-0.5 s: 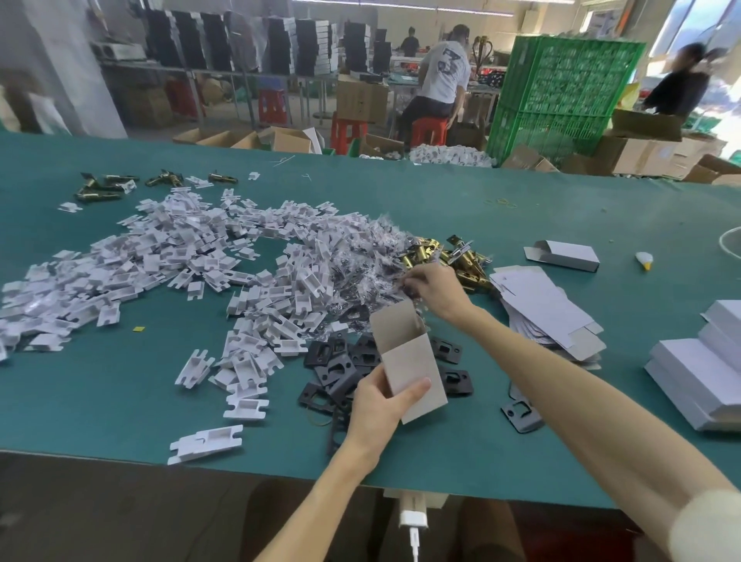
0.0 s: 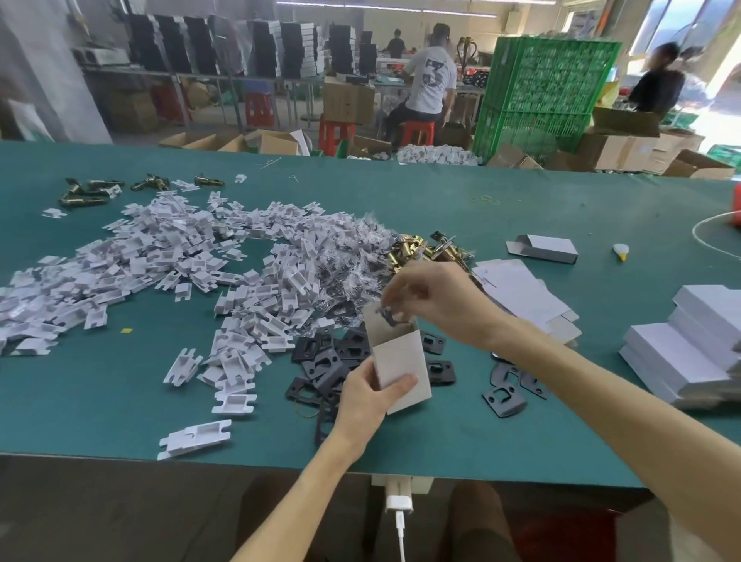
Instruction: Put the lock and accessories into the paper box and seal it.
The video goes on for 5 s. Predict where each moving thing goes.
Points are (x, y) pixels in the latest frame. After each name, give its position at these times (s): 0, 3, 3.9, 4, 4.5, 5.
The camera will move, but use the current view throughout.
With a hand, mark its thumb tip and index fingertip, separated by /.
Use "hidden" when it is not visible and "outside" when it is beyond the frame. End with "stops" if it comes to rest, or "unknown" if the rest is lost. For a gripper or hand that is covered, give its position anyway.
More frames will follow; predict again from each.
black strike plate: (431, 343) (431, 343) (431, 343) (431, 343) (427, 339) (434, 326)
small clear bag of screws: (391, 314) (353, 276) hidden hidden hidden hidden
left hand: (415, 376)/(401, 358) (404, 365)/(387, 356) (417, 379)/(397, 357) (415, 378)/(395, 355) (409, 374)/(389, 354) (410, 373)/(389, 354)
right hand: (395, 303)/(387, 302) (359, 268)/(351, 248) (407, 319)/(399, 327) (407, 308)/(399, 315) (419, 348)/(431, 334) (444, 332)/(436, 324)

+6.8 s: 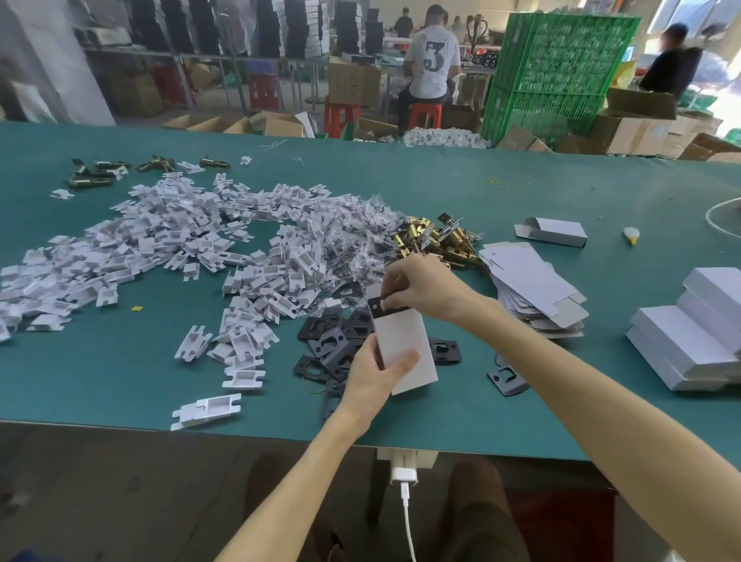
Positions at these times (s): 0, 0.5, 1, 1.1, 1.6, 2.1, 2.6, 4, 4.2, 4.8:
white paper box: (404, 346) (408, 353) (408, 354) (405, 345) (409, 345) (419, 351) (415, 349) (410, 343) stops
small clear bag of screws: hidden hidden hidden hidden (441, 304) (440, 283) (416, 303) hidden hidden hidden
left hand: (417, 350)/(399, 331) (419, 352)/(402, 334) (420, 354)/(403, 335) (420, 354)/(402, 336) (425, 360)/(407, 333) (426, 374)/(416, 338) (426, 364)/(414, 337) (422, 356)/(410, 333) (420, 356)/(408, 334) (418, 347)/(399, 326)
right hand: (384, 302)/(387, 297) (374, 313)/(386, 319) (376, 324)/(403, 316) (381, 301)/(401, 306) (436, 318)/(444, 294) (440, 296)/(437, 277) (426, 309)/(423, 292) (409, 323)/(427, 318) (415, 329)/(427, 319) (419, 339)/(423, 299)

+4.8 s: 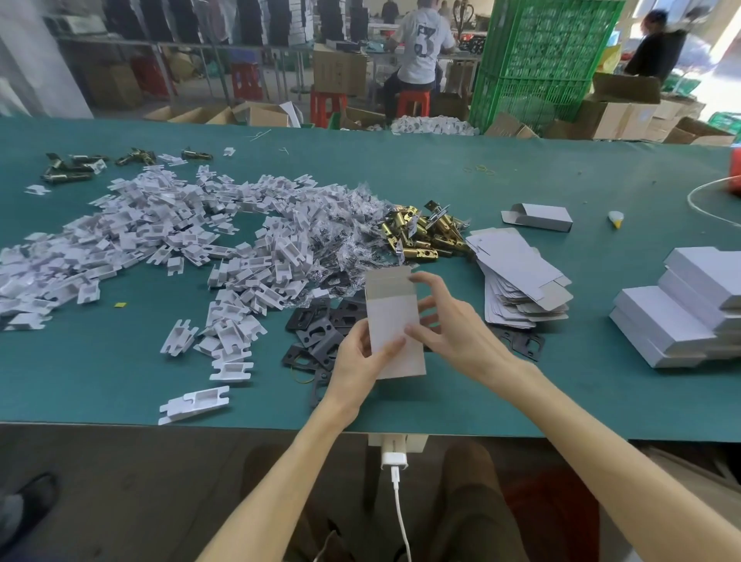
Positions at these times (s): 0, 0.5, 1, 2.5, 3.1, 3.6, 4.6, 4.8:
white paper box: (394, 328) (405, 355) (405, 361) (403, 369) (403, 371) (396, 366) (427, 348) (421, 349)
left hand: (405, 333)/(386, 313) (393, 329)/(390, 319) (391, 325)/(399, 321) (392, 329)/(401, 323) (393, 329)/(400, 317) (380, 327)/(382, 310) (396, 332)/(394, 320) (391, 330)/(396, 318)
right hand: (406, 326)/(409, 286) (417, 338)/(421, 316) (422, 337)/(417, 323) (422, 336)/(412, 330) (419, 336)/(410, 331) (401, 346)/(408, 323) (449, 326)/(441, 332) (431, 336)/(437, 330)

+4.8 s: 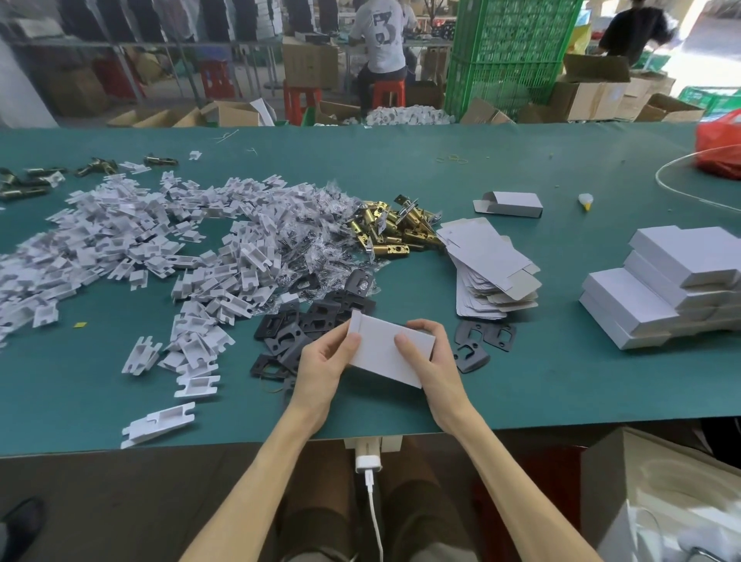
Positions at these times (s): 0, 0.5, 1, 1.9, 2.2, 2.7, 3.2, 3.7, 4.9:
white paper box: (389, 349) (389, 349) (390, 348) (384, 359) (395, 349) (387, 349) (374, 357) (402, 343) (636, 284)
left hand: (358, 332)/(363, 319) (352, 331)/(360, 315) (353, 333)/(357, 306) (345, 327)/(351, 338) (362, 343)/(361, 316) (357, 333)/(357, 310) (350, 329)/(351, 312) (371, 346)/(374, 318) (376, 356)/(394, 343)
right hand: (397, 336)/(405, 328) (400, 335)/(406, 327) (404, 333)/(409, 330) (394, 338)/(401, 337) (406, 331)/(412, 334) (394, 332)/(410, 323) (355, 380)/(377, 325) (388, 356)/(399, 318) (524, 263)/(541, 237)

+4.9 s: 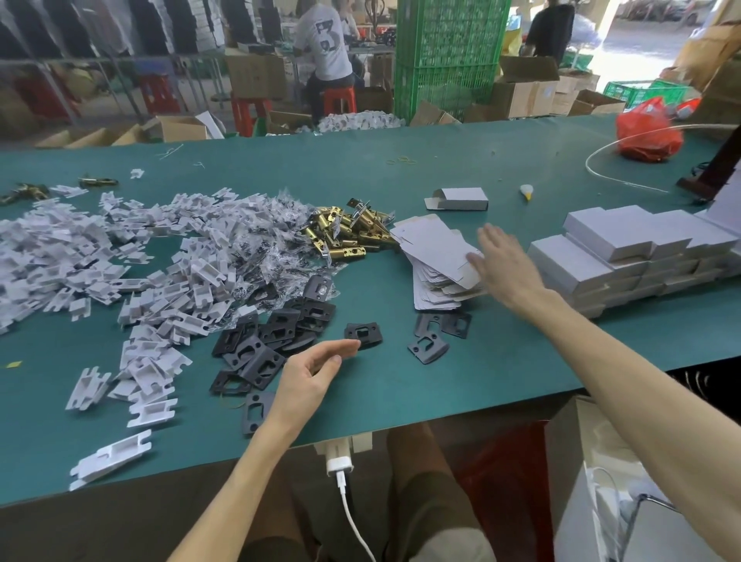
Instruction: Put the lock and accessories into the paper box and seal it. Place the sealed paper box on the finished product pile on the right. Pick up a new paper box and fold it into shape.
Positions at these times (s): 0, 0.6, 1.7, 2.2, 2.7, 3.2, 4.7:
white paper box blank: (438, 247) (429, 243) (321, 338) (321, 329) (329, 333) (332, 331) (345, 340)
left hand: (339, 358)/(355, 343) (336, 358)/(352, 346) (306, 323)/(324, 318) (304, 303)/(322, 324) (322, 298)/(332, 320) (334, 306)/(333, 319) (333, 331)/(328, 310)
right hand: (472, 253)/(485, 227) (462, 264)/(451, 267) (357, 342)/(347, 335) (345, 360)/(338, 336) (364, 360)/(358, 338) (379, 354)/(374, 337) (355, 341)/(366, 310)

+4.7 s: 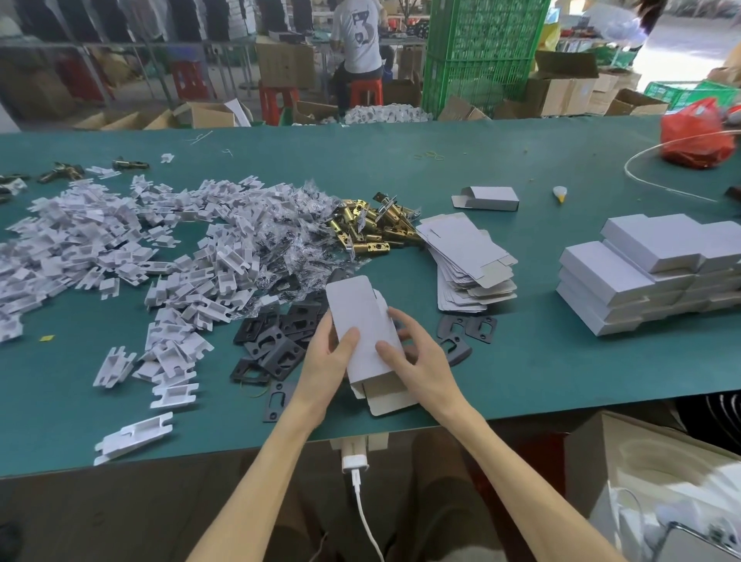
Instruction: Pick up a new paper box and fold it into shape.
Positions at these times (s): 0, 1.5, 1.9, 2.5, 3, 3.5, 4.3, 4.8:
white paper box blank: (367, 337) (378, 372) (378, 374) (378, 372) (380, 376) (380, 369) (362, 336) (374, 333)
left hand: (355, 327)/(350, 305) (365, 336)/(363, 314) (365, 340)/(361, 318) (365, 340)/(358, 315) (366, 340)/(359, 323) (358, 335)/(353, 324) (322, 328)/(322, 307) (345, 327)/(334, 303)
right hand: (377, 339)/(389, 307) (391, 339)/(389, 327) (389, 340)/(388, 328) (388, 338)/(393, 306) (390, 338)/(389, 322) (396, 327)/(393, 317) (378, 346)/(375, 342) (397, 339)/(399, 320)

